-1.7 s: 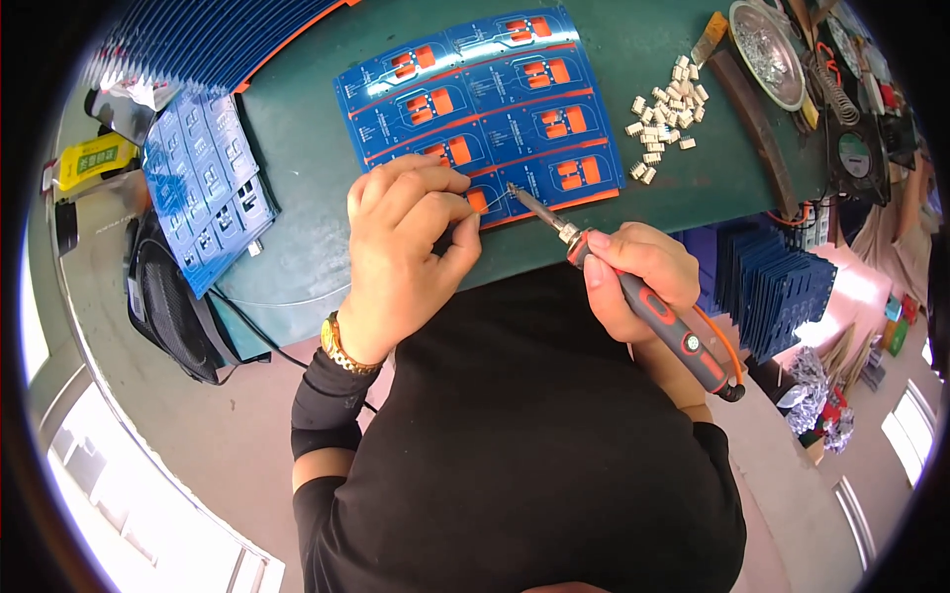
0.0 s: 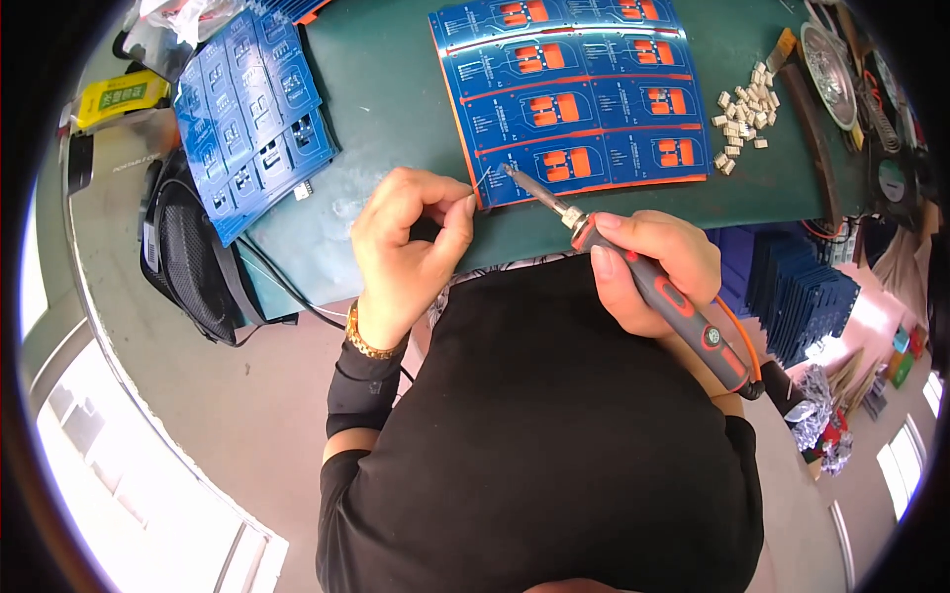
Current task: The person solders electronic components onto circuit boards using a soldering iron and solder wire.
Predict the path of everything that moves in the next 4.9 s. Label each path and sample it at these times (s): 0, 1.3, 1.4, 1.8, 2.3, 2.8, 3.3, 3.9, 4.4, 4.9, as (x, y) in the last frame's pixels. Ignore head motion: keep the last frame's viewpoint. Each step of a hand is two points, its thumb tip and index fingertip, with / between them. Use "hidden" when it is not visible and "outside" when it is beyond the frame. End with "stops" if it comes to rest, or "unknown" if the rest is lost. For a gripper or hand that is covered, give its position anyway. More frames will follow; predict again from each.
grey and red soldering iron: (650, 282) (613, 314) (612, 313) (626, 321) (628, 272) (649, 231) (628, 228) (619, 232) (609, 250) (604, 257)
thin solder wire: (481, 182) (489, 196) (489, 194) (486, 191) (454, 141) (415, 170) (449, 157) (455, 154) (467, 153) (454, 164)
left hand: (463, 202)/(460, 197) (476, 199)/(477, 190) (482, 202)/(480, 179) (473, 197)/(457, 148) (449, 161)/(427, 133) (406, 189)/(395, 192) (429, 175)/(420, 176) (444, 167)/(436, 175) (456, 169)/(447, 177) (438, 176)/(439, 167)
right hand: (596, 244)/(603, 222) (563, 279)/(574, 254) (562, 279)/(573, 255) (578, 280)/(595, 254) (574, 231)/(587, 193) (595, 205)/(607, 161) (571, 212)/(574, 169) (562, 212)/(565, 169) (555, 226)/(559, 180) (556, 229)/(554, 189)

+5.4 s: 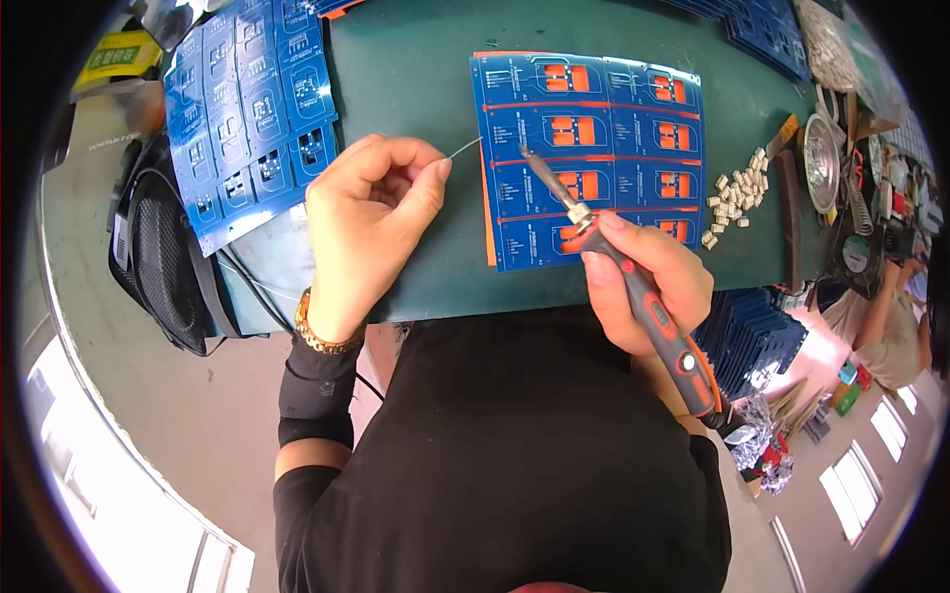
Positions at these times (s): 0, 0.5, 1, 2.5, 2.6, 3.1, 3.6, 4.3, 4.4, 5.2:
grey and red soldering iron: (637, 285) (619, 250) hidden (626, 254) (631, 254) (658, 253) (628, 188) (616, 186) (616, 184) (611, 206)
thin solder wire: (459, 150) (474, 155) (482, 153) (473, 153) (476, 155) (458, 145) (464, 91) (471, 94) (476, 98) (478, 107)
left hand: (441, 172)/(432, 168) (459, 169)/(452, 165) (466, 166)/(465, 161) (456, 165)/(418, 80) (458, 167)/(416, 79) (445, 157)/(427, 95) (443, 105)/(379, 13) (455, 106)/(338, 15) (456, 107)/(336, 15) (460, 112)/outside
right hand: (595, 254)/(611, 212) (560, 236)/(577, 187) unknown

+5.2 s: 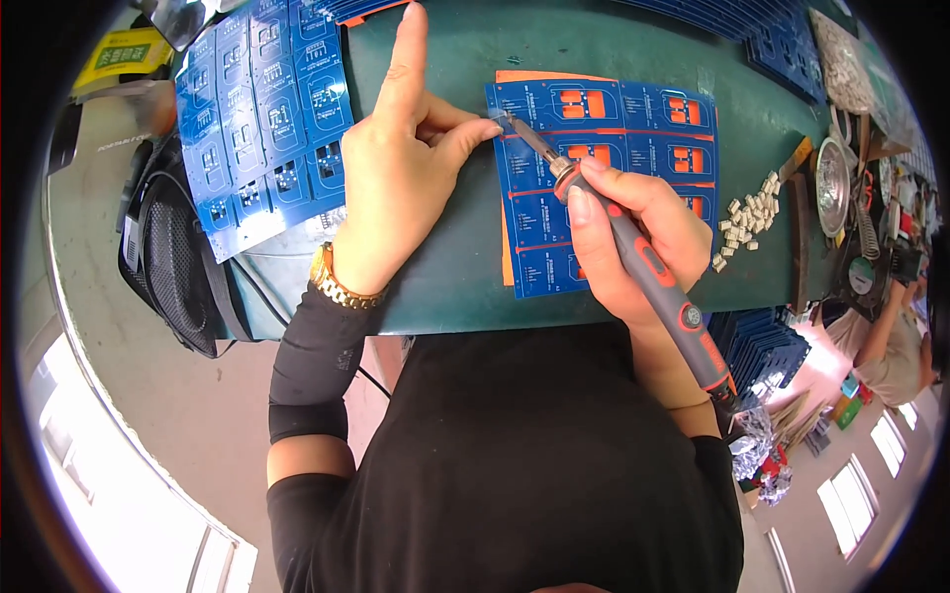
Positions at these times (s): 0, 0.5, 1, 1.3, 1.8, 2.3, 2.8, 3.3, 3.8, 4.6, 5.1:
grey and red soldering iron: (629, 243) (710, 260) (845, 347) (857, 340) (867, 286) stops
thin solder wire: (500, 127) hidden hidden hidden hidden hidden (404, 339) stops
blue circuit board panel: (613, 184) (613, 184) (613, 184) (611, 184) (639, 193) (703, 213) (786, 358) (758, 422) (730, 483) (842, 44) (804, 34)
left hand: (481, 129)/(414, 8) (422, 104)/(404, 49) (429, 125)/(420, 82) (457, 145)/(443, 94) (435, 122)/(426, 110) (472, 143)/(473, 137) (673, 406)/(685, 412) (428, 293)/(449, 227) (322, 533)/(455, 445) (463, 149)/(501, 179) (496, 160)/(515, 187)
right hand: (566, 197)/(584, 172) (666, 202)/(688, 176) (856, 311)/(852, 303) (870, 304)/(865, 298) (864, 258)/(867, 260) (765, 224)/(776, 215) (741, 312)/(736, 251) (676, 297)/(640, 272) (685, 316)/(665, 297) (824, 81)/(823, 87) (800, 60)/(801, 69)

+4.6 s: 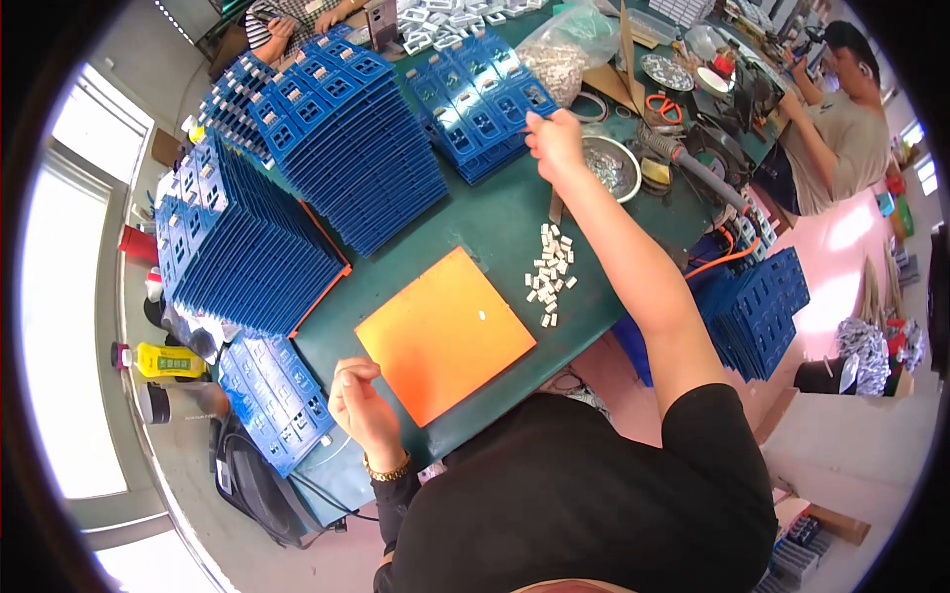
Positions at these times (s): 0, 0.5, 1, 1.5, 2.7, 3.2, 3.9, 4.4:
blue circuit board panel: (482, 92) (483, 114) (482, 114) (477, 117) (477, 121) stops
orange plastic tray: (445, 335) (445, 335) (445, 335) (445, 335) (445, 335) (440, 332) (300, 247) (170, 175)
left hand: (343, 373)/(372, 376) (361, 370)/(386, 376) (372, 372)/(394, 378) (374, 377)/(393, 381) (378, 378)/(396, 384) (382, 385)/(386, 377) (185, 311)/(182, 286) (147, 113)/(144, 133)
right hand: (526, 115)/(532, 118) (519, 116)/(524, 122) (529, 123)/(528, 125) (519, 145)/(492, 125) (509, 155)/(493, 144) (512, 194)/(478, 190) (418, 320)/(402, 205) (183, 213)/(194, 116)

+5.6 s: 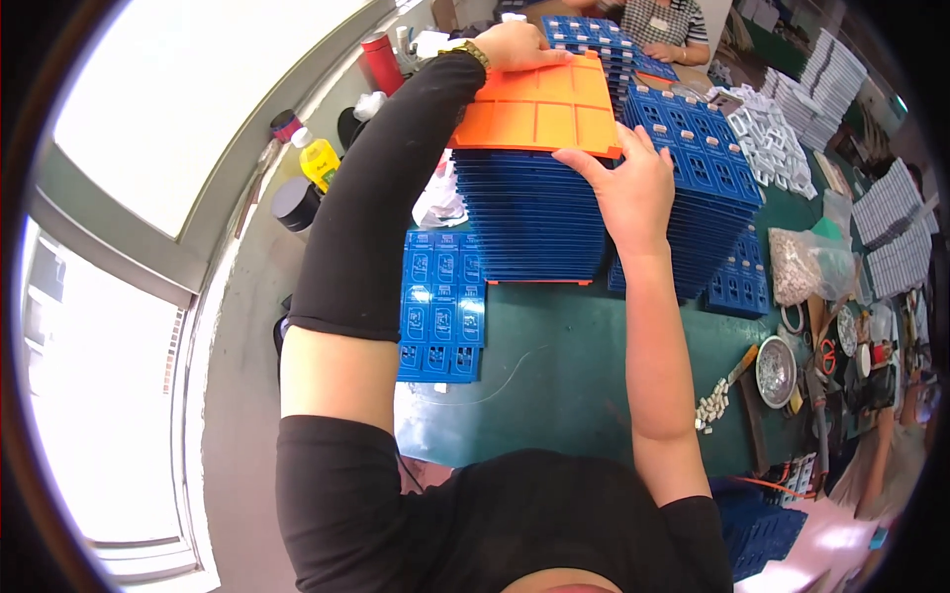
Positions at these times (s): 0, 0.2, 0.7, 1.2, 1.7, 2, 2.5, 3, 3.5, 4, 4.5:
orange plastic tray: (534, 107) (524, 110) (528, 110) (534, 109) (523, 108) (516, 106) (522, 83) (547, 146) (614, 339) (647, 382) (609, 391)
blue circuit board panel: hidden hidden hidden hidden hidden hidden hidden hidden (639, 441) (645, 360) (614, 393)
left hand: (570, 57)/(537, 58) (559, 56)/(530, 57) (555, 50)/(529, 62) (555, 51)/(528, 62) (547, 50)/(523, 55) (544, 49)/(516, 54) (532, 29)/(504, 37) (491, 52)/(456, 54) (550, 259)/(544, 274) (563, 365)/(583, 351) (547, 398)/(566, 396)
right hand: (550, 156)/(613, 125) (572, 174)/(613, 137) (536, 218)/(552, 177) (512, 224)/(556, 177) (549, 207)/(552, 168) (572, 195)/(545, 153) (560, 131)/(526, 120) (632, 216)/(608, 195) (724, 392)/(697, 369) (702, 375)/(700, 345) (663, 395)/(636, 397)

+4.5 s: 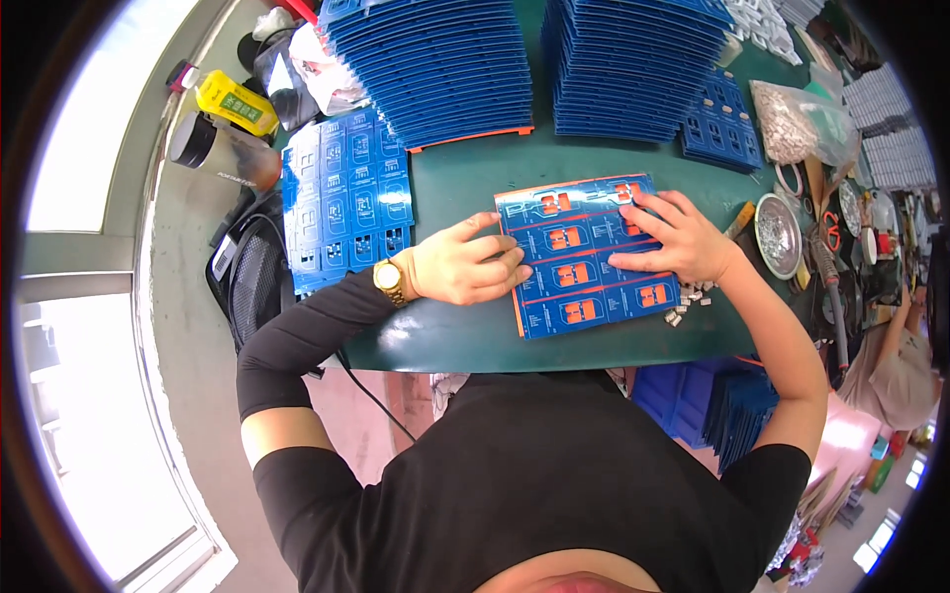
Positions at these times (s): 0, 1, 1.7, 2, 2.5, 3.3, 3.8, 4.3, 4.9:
grey and red soldering iron: (836, 294) (836, 294) (843, 327) (804, 381) (596, 273) (578, 279) (578, 291) (576, 292) (587, 315)
thin solder wire: hidden hidden (460, 205) (463, 227) (473, 223) (487, 224) (495, 232) (493, 237) (503, 258)
left hand: (502, 271)/(524, 266) (497, 284)/(522, 270) (438, 236)/(433, 231) (440, 238)/(436, 235) (461, 236)/(451, 244) (475, 240)/(464, 247) (485, 248)/(475, 253) (482, 251)/(471, 258) (490, 273)/(477, 281)
right hand: (648, 260)/(614, 263) (811, 334)/(818, 314) (844, 302)/(845, 294) (808, 355)/(819, 341) (566, 259)/(566, 232) (552, 261)/(548, 237) (549, 266)/(548, 242) (548, 267)/(547, 245) (570, 301)/(566, 278)

